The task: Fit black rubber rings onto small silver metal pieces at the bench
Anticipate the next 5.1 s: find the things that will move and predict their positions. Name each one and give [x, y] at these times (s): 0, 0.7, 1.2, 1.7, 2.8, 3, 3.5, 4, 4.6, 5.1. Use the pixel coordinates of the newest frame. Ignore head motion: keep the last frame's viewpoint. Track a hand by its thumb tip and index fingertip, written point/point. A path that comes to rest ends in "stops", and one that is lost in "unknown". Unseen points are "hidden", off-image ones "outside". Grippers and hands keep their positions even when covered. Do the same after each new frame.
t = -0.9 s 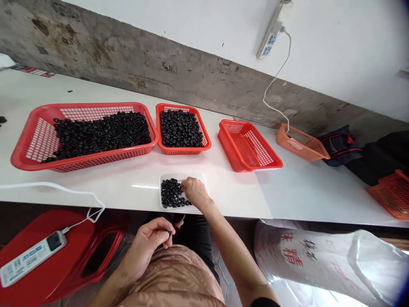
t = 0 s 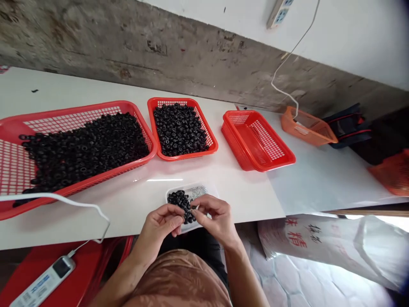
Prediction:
black rubber ring: [183, 217] [193, 203] [214, 202] [210, 209] [215, 224] [214, 225] [213, 222] [216, 225] [217, 222] [209, 216]
small silver metal piece: [194, 207] [207, 204] [217, 202] [211, 209] hidden hidden hidden hidden hidden hidden
left hand: [183, 216]/[183, 214] [193, 202]/[194, 202] [211, 207]/[208, 202] [212, 211]/[205, 199] [214, 223]/[215, 223] [214, 223]/[215, 222] [215, 222]/[216, 220] [217, 228]/[217, 235] [218, 226]/[216, 220] [212, 215]/[211, 218]
right hand: [192, 211]/[190, 206] [199, 203]/[189, 197] [220, 203]/[213, 201] [218, 212]/[208, 206] [222, 226]/[214, 221] [220, 228]/[215, 222] [209, 224]/[208, 209] [213, 232]/[209, 216] [215, 229]/[210, 214] [218, 216]/[207, 202]

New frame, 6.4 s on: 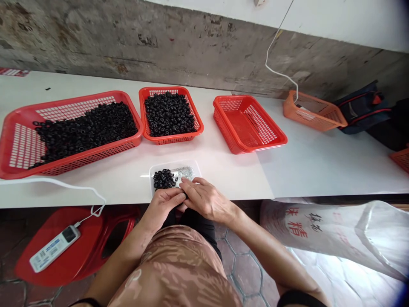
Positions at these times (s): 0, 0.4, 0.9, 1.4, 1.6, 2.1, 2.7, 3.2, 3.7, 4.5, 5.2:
black rubber ring: [186, 196] [189, 197] [185, 193] [188, 198] [188, 192] [180, 187] [179, 186] [178, 184] [176, 186] [181, 190] [179, 189]
left hand: [187, 193]/[187, 205] [188, 192]/[191, 200] [187, 194]/[190, 197] [188, 196]/[193, 201] [187, 192]/[191, 193] [183, 191]/[185, 186] [184, 191]/[184, 192] [180, 187]/[178, 183] [178, 186]/[180, 184] [181, 189]/[183, 191] [179, 188]/[183, 186]
right hand: [183, 199]/[179, 186] [185, 202]/[179, 185] [188, 193]/[181, 191] [190, 197]/[182, 195] [193, 191]/[183, 189] [181, 181]/[191, 193] [181, 185]/[190, 198] [178, 190]/[182, 186] [173, 190]/[170, 179] [184, 190]/[176, 187] [183, 187]/[175, 186]

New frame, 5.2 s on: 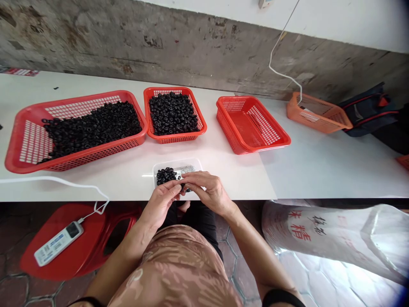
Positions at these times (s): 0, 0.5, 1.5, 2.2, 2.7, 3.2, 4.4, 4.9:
right hand: [187, 185]/[179, 183] [180, 187]/[178, 178] [186, 192]/[180, 181] [183, 192]/[180, 178] [180, 189]/[176, 178] [179, 191]/[176, 176] [184, 184]/[178, 183] [183, 179]/[182, 180]

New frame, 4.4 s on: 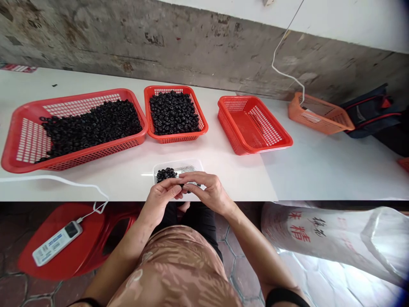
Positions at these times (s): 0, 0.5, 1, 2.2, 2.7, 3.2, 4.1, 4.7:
left hand: [182, 187]/[184, 183] [182, 186]/[179, 182] [180, 185]/[180, 182] [185, 183]/[185, 182] [182, 185]/[185, 179] [181, 184]/[183, 181] [181, 184]/[182, 178] [181, 180]/[181, 173]
right hand: [185, 185]/[179, 184] [184, 181]/[182, 182] [180, 179]/[184, 190] [193, 173]/[199, 189] [189, 181]/[189, 189] [186, 182]/[184, 180] [189, 182]/[182, 182] [184, 187]/[178, 177]

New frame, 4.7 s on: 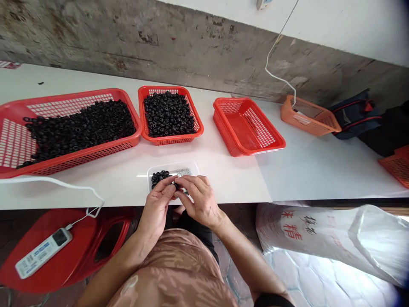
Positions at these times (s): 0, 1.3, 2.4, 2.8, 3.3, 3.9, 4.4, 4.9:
black rubber ring: [176, 186] [179, 188] [179, 193] stops
left hand: [176, 185]/[177, 177] [177, 189]/[180, 188] [178, 193]/[182, 193] [177, 193]/[179, 194] [179, 195]/[180, 200] [181, 196]/[182, 197] [182, 195]/[183, 194] [180, 193]/[183, 191]
right hand: [179, 191]/[174, 181] [182, 191]/[176, 185] [182, 192]/[175, 191] [182, 192]/[173, 187] [183, 195]/[174, 192] [185, 196]/[178, 190] [187, 192]/[181, 192] [178, 197]/[173, 185]

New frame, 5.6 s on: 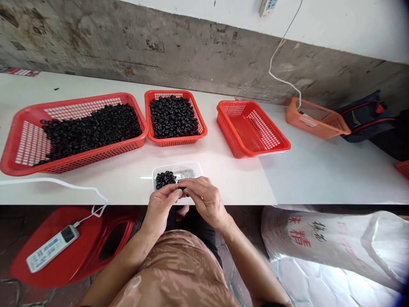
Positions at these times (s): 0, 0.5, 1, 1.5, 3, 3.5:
black rubber ring: [183, 189] [183, 191] [182, 191] [181, 193] [184, 188] [218, 181]
small silver metal piece: hidden hidden [183, 191] hidden hidden [220, 182]
left hand: [183, 190]/[185, 187] [183, 190]/[187, 189] [181, 193]/[183, 192] [181, 194]/[184, 192] [183, 187]/[186, 192] [139, 171]/[143, 169]
right hand: [186, 190]/[176, 186] [187, 190]/[179, 185] [183, 195]/[177, 188] [186, 193]/[176, 189] [180, 193]/[176, 182] [212, 184]/[208, 172]

